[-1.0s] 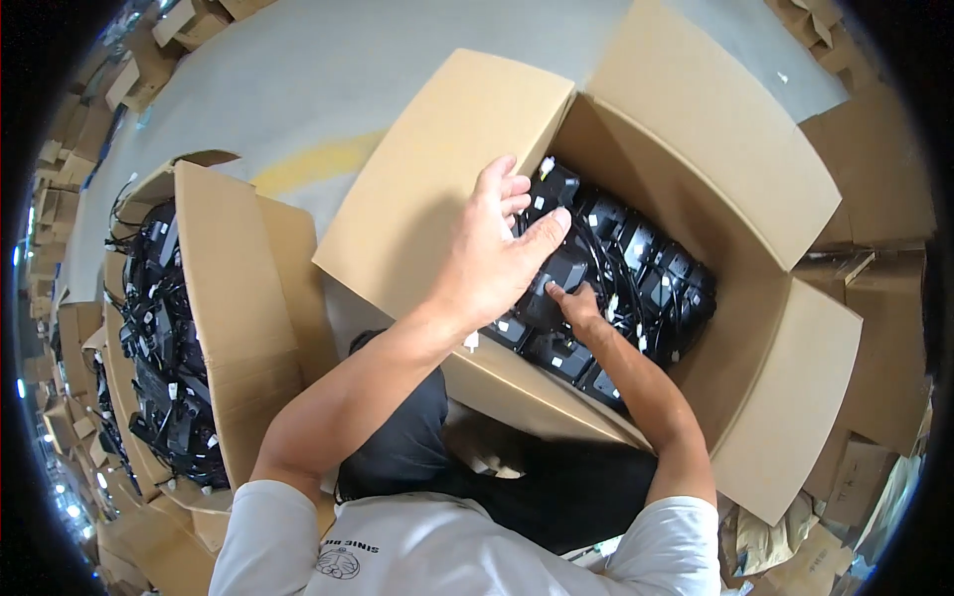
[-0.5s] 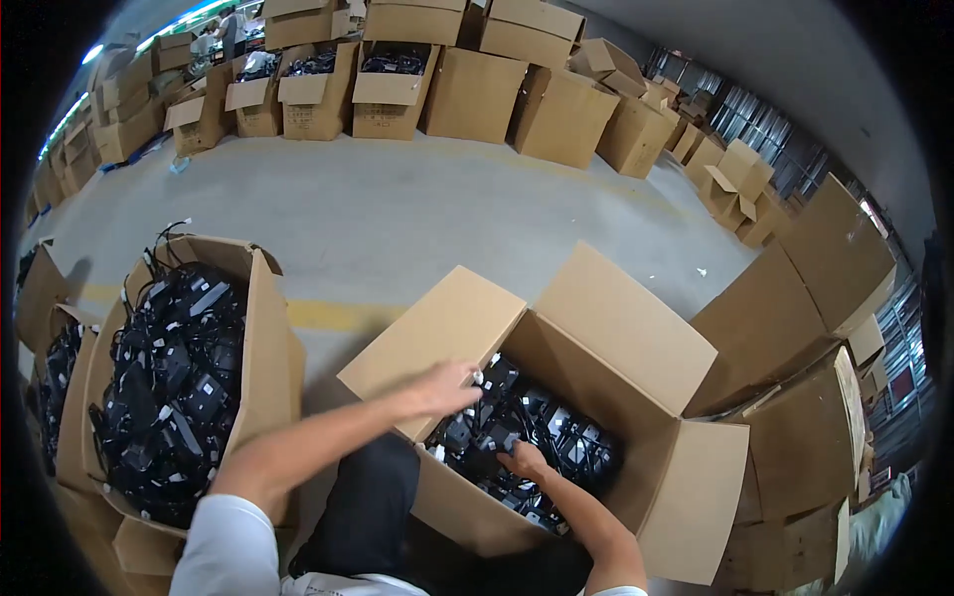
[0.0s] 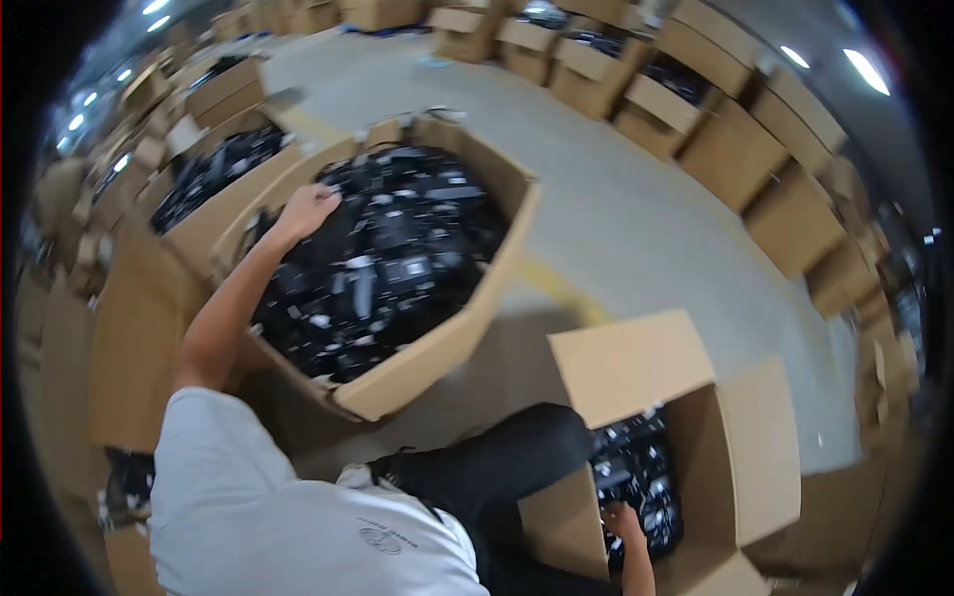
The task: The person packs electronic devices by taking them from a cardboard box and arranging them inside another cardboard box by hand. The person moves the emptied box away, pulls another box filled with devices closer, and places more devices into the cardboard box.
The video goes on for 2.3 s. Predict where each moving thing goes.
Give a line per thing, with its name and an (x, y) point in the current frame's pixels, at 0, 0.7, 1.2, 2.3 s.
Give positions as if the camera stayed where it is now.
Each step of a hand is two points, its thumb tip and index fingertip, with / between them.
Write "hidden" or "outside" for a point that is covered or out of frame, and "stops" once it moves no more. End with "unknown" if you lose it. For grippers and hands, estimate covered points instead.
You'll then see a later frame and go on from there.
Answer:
black electronic device with cable and white connector: hidden (318, 261) (420, 305) (622, 382)
left hand: (337, 198)/(330, 201) (309, 211)/(307, 215) (407, 45)/(446, 100) (377, 239)/(380, 224)
right hand: (597, 510)/(608, 514) (615, 516)/(622, 515) (579, 450)/(621, 400) (636, 410)/(624, 399)

